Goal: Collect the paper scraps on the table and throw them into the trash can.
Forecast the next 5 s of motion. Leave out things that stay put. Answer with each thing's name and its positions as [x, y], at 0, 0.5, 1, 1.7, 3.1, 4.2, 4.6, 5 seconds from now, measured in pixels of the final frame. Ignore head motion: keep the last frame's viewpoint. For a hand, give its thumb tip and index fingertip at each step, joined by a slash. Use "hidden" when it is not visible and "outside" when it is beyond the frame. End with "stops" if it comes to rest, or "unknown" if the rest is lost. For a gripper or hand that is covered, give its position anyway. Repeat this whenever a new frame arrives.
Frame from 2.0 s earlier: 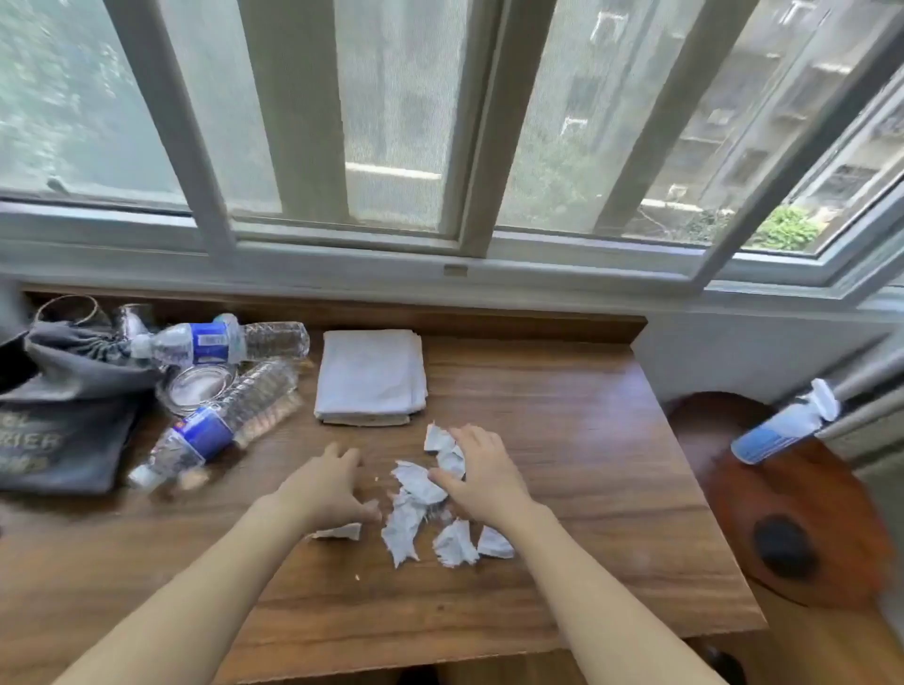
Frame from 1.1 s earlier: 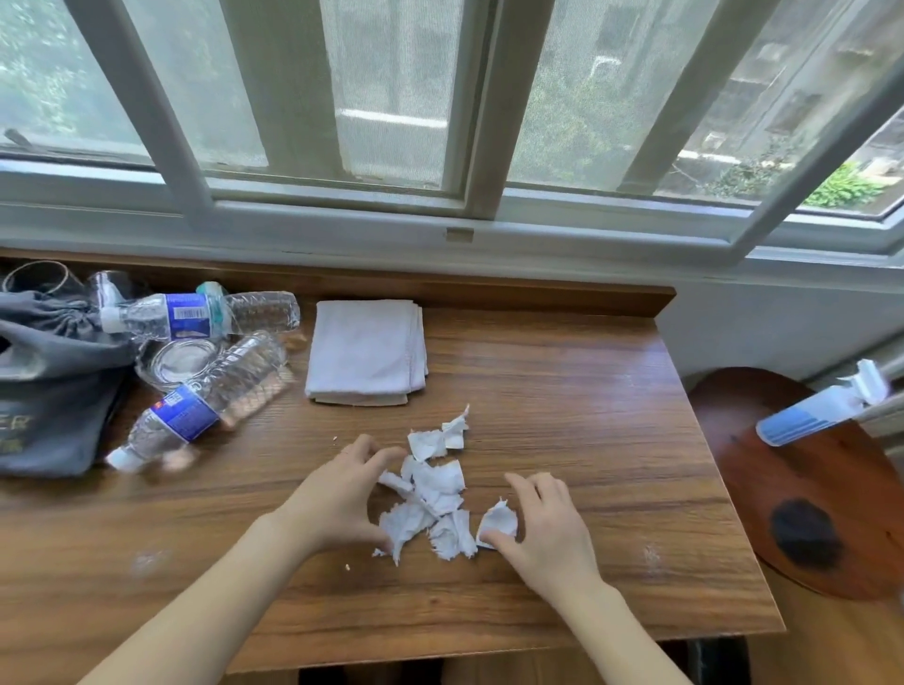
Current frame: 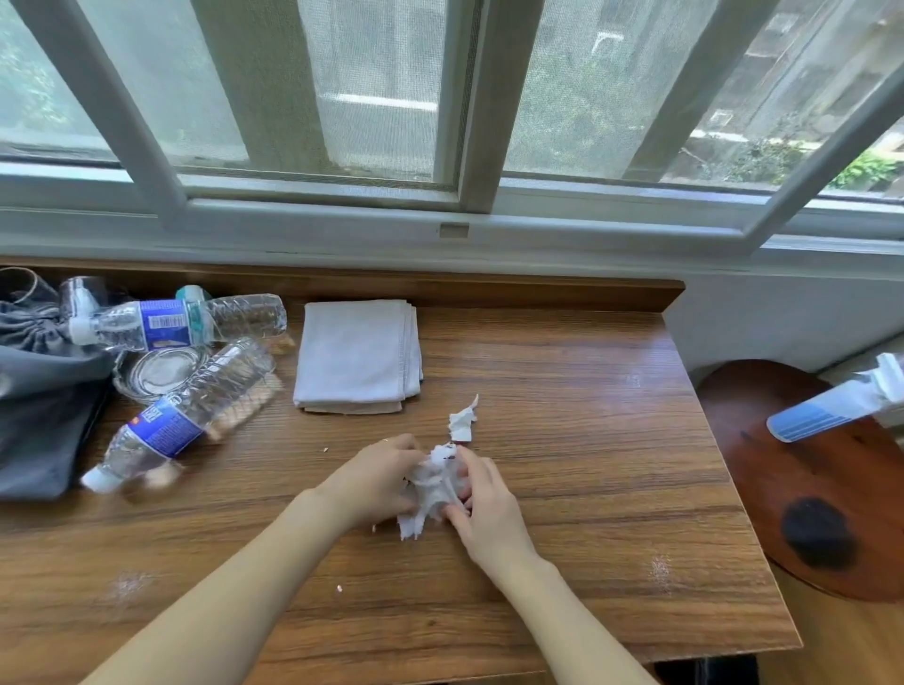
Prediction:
white paper scraps: [435, 487] [428, 476] [415, 482] [405, 476] [454, 463] [832, 624] outside outside
left hand: [414, 493]/[417, 481] [412, 509]/[427, 449] [392, 492]/[414, 435] [410, 492]/[417, 451] [399, 468]/[405, 422] [764, 628]/[766, 546] outside outside
right hand: [444, 501]/[452, 445] [446, 481]/[447, 412] [436, 479]/[426, 457] [407, 482]/[411, 458] [455, 445]/[446, 455] [755, 571]/[785, 599] outside outside

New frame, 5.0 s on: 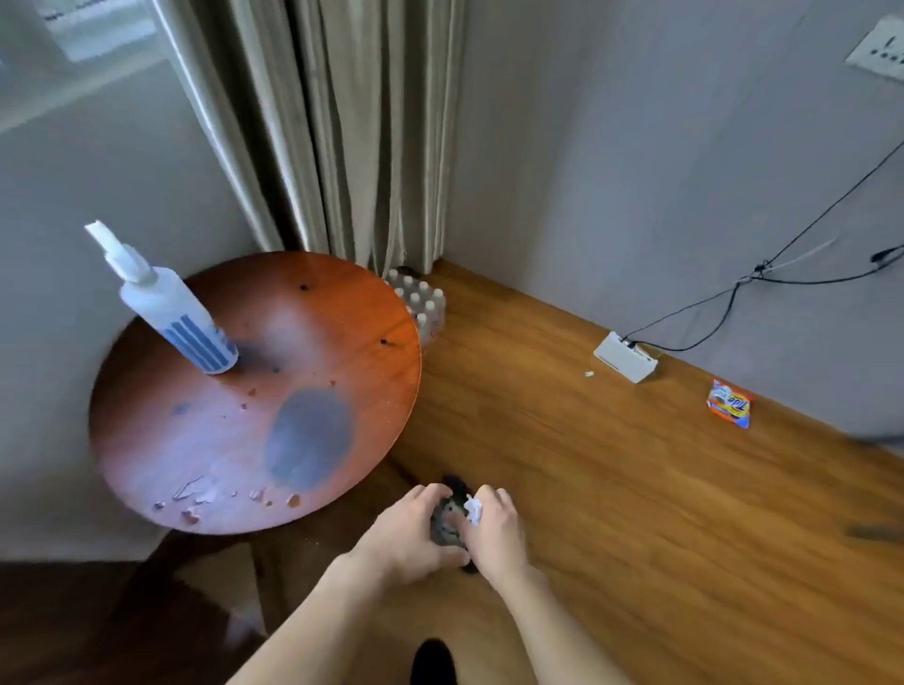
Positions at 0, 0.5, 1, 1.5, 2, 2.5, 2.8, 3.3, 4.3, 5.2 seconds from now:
white paper scraps: [473, 508] [461, 515] [453, 505] [439, 528] hidden hidden hidden hidden hidden hidden
left hand: [471, 553]/[455, 490] [455, 532]/[442, 490] [456, 524]/[444, 486] [434, 499]/[426, 454] [80, 624]/[74, 495] unknown
right hand: [449, 508]/[471, 505] [459, 523]/[464, 514] [443, 511]/[455, 499] [431, 468]/[451, 441] [86, 564]/[154, 470] unknown

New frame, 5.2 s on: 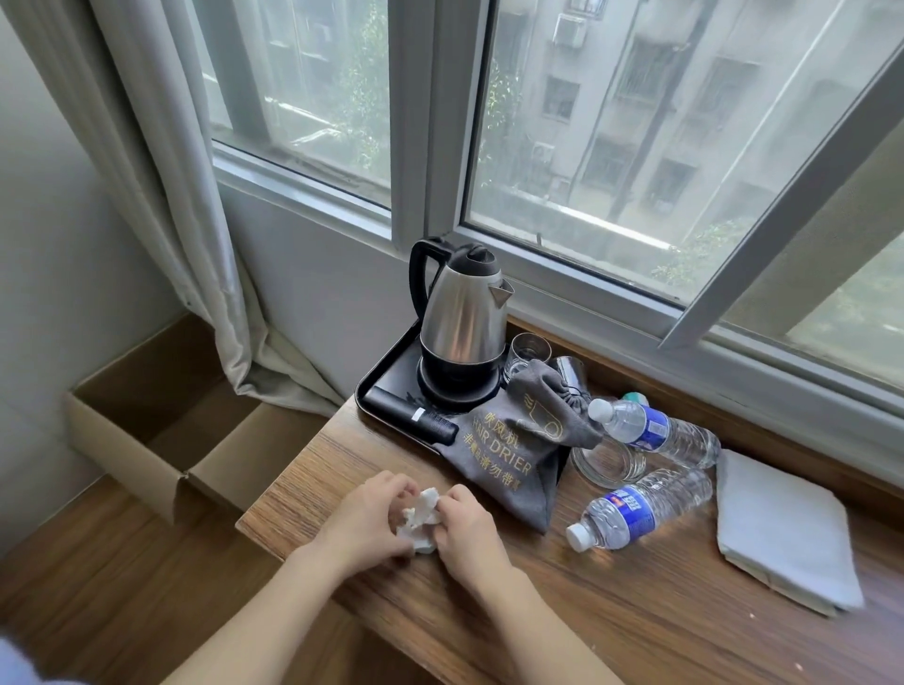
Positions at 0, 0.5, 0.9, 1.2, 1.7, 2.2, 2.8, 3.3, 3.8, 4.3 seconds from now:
white paper scraps: [420, 518] [428, 509] [465, 504] [457, 475] [470, 501] [533, 532] outside outside outside outside
left hand: [410, 547]/[418, 502] [426, 527]/[416, 502] [461, 503]/[459, 511] [466, 496]/[459, 508] [446, 503]/[449, 499] [492, 513]/[501, 493] outside/[890, 679] outside outside outside
right hand: [433, 524]/[433, 524] [428, 533]/[419, 503] [445, 513]/[442, 516] [446, 527]/[441, 511] [473, 478]/[461, 497] [534, 504]/[537, 520] outside outside outside outside

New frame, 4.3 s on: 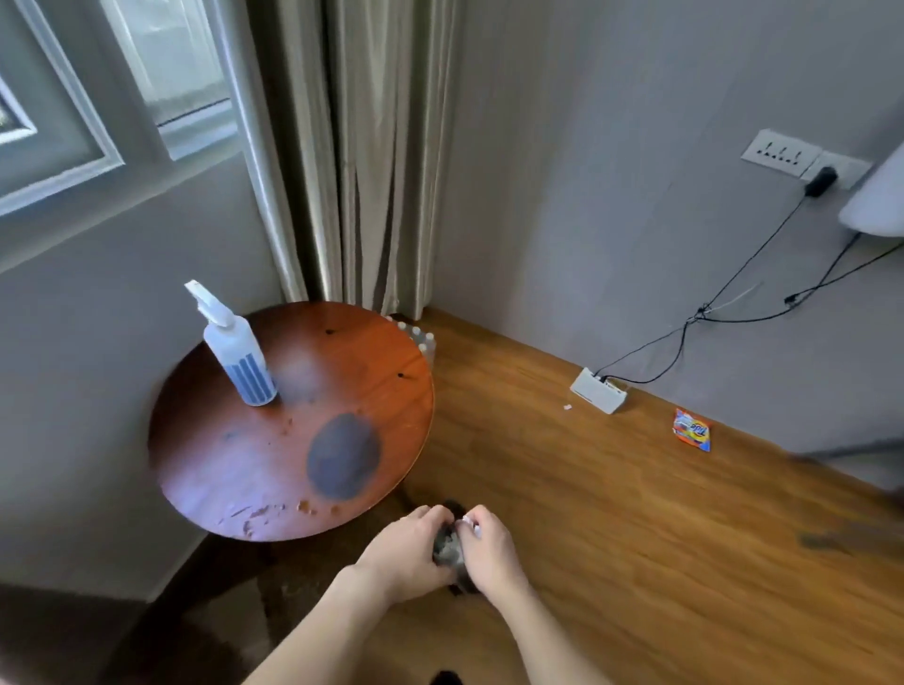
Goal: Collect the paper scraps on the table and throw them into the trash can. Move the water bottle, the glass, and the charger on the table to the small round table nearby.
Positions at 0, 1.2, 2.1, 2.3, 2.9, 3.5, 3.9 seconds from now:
left hand: [460, 572]/[455, 523] [468, 515]/[463, 490] [209, 505]/[219, 434] outside/[15, 459] unknown
right hand: [461, 522]/[462, 536] [469, 503]/[466, 494] [249, 477]/[263, 440] [48, 519]/[78, 465] unknown

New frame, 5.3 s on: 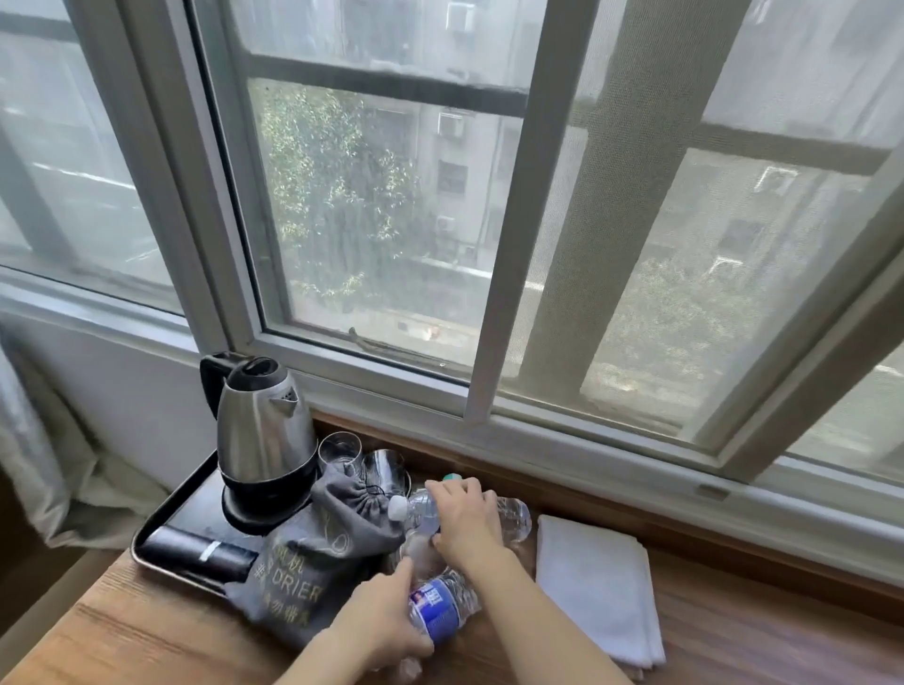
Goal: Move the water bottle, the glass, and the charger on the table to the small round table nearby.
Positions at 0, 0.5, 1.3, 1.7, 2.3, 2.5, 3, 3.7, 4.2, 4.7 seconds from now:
clear water bottle with blue label: [441, 605] [496, 542] [499, 532] [500, 527] [581, 510] [673, 556] outside outside outside outside
clear water bottle with blue label: [460, 514] [524, 488] [545, 501] [542, 501] [648, 529] [741, 600] outside outside outside outside
left hand: [428, 643]/[415, 578] [491, 537]/[479, 480] [517, 569]/[499, 504] [523, 563]/[503, 510] [601, 563]/[578, 499] [700, 622]/[677, 546] outside outside outside outside
right hand: [432, 529]/[429, 479] [505, 495]/[528, 463] [526, 523]/[558, 472] [525, 522]/[551, 477] [625, 543]/[667, 512] [718, 615]/[773, 588] outside outside outside outside

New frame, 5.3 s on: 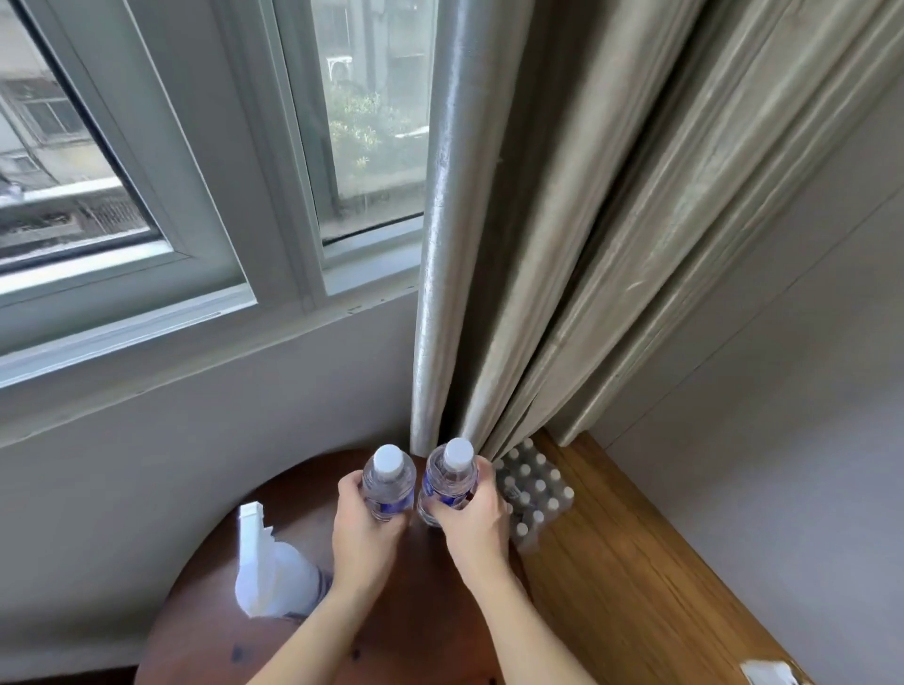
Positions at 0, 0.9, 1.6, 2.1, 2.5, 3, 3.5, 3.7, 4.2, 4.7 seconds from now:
left hand: [407, 512]/[374, 480] [428, 558]/[388, 519] outside unknown
right hand: [424, 502]/[459, 465] [415, 540]/[453, 508] outside unknown

